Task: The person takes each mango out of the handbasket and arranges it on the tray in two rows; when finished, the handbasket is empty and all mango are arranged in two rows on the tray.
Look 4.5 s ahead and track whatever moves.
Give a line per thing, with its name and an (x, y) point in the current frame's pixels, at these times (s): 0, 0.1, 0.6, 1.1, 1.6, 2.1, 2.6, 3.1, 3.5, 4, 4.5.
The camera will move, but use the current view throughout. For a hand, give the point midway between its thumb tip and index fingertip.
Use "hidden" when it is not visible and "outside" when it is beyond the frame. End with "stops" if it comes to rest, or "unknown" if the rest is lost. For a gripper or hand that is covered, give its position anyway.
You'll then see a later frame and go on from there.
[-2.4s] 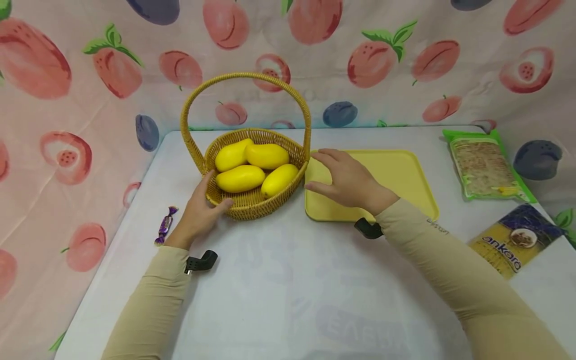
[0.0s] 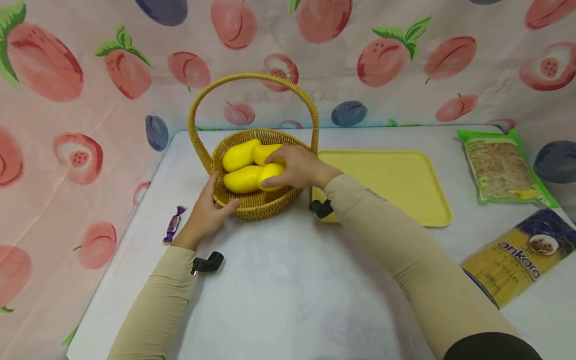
yellow mango: (272, 177) (271, 176) (280, 175) (311, 177) (344, 167) (347, 166) (349, 170) (356, 178) (352, 174) (340, 166) (333, 158)
right hand: (265, 173) (264, 173) (273, 174) (303, 176) (337, 165) (342, 162) (345, 166) (357, 172) (355, 169) (343, 163) (336, 156)

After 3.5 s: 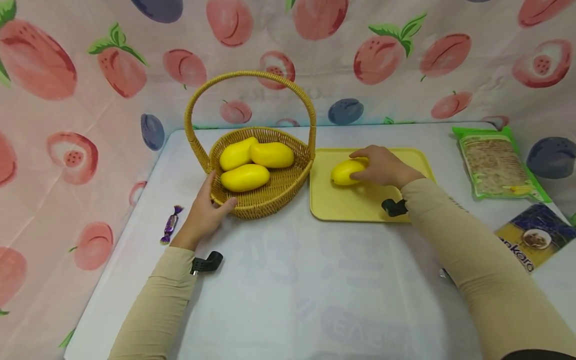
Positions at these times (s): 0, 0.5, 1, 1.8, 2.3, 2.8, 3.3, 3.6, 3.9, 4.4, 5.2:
yellow mango: (349, 172) (338, 164) (330, 156) (331, 153) stops
right hand: (352, 167) (341, 161) (333, 154) (336, 148) (349, 146) (315, 164) (270, 175) (258, 175) (251, 173) (249, 177) (249, 182)

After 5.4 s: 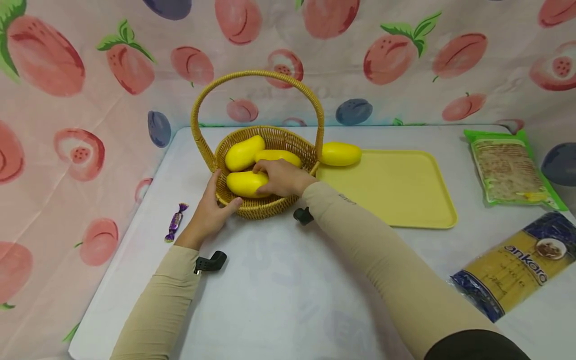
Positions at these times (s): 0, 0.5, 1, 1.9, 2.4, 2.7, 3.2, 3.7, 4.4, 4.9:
yellow mango: (248, 184) (251, 178) (276, 171) (341, 172) (377, 166) (393, 159) (404, 157) stops
right hand: (257, 182) (262, 177) (286, 172) (354, 173) (388, 167) (403, 159) (415, 155) (415, 157) (419, 152) (422, 151)

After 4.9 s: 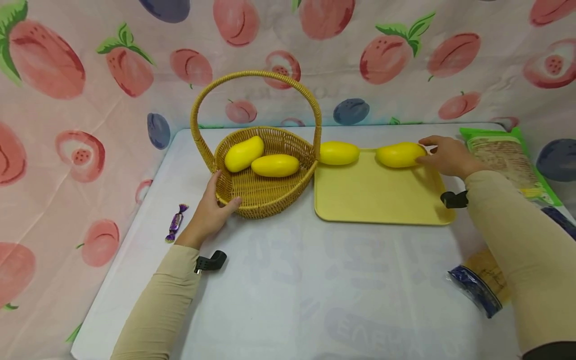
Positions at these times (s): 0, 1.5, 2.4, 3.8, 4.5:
right hand: (418, 150) (323, 171) (281, 169) (274, 165) (272, 171)

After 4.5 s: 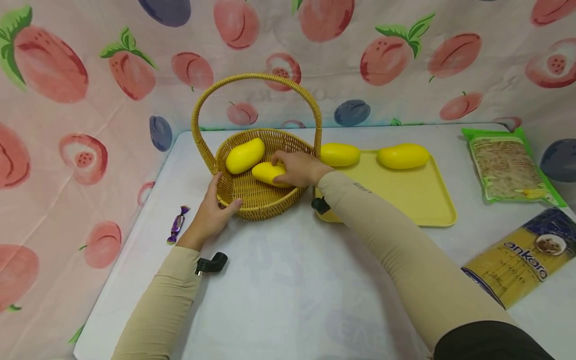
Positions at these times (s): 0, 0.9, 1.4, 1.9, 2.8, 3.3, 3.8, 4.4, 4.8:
yellow mango: (272, 174) (267, 175) (270, 175) (291, 175) (335, 187) (338, 200) (337, 207) stops
right hand: (273, 173) (270, 173) (274, 174) (297, 176) (341, 188) (346, 199) (345, 206) stops

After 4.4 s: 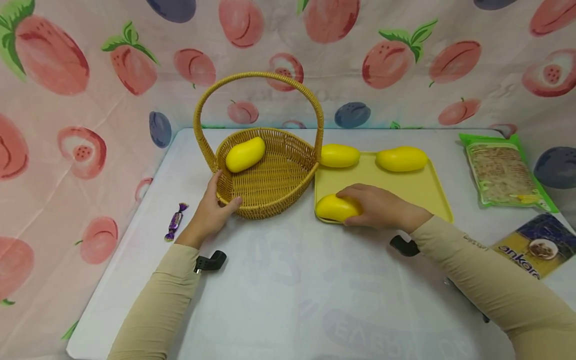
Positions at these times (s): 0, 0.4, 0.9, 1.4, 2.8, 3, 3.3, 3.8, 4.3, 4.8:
right hand: (343, 209) (342, 208) (340, 202) (328, 187) (267, 161) (263, 161) (257, 159) (257, 162) (251, 162) (247, 150)

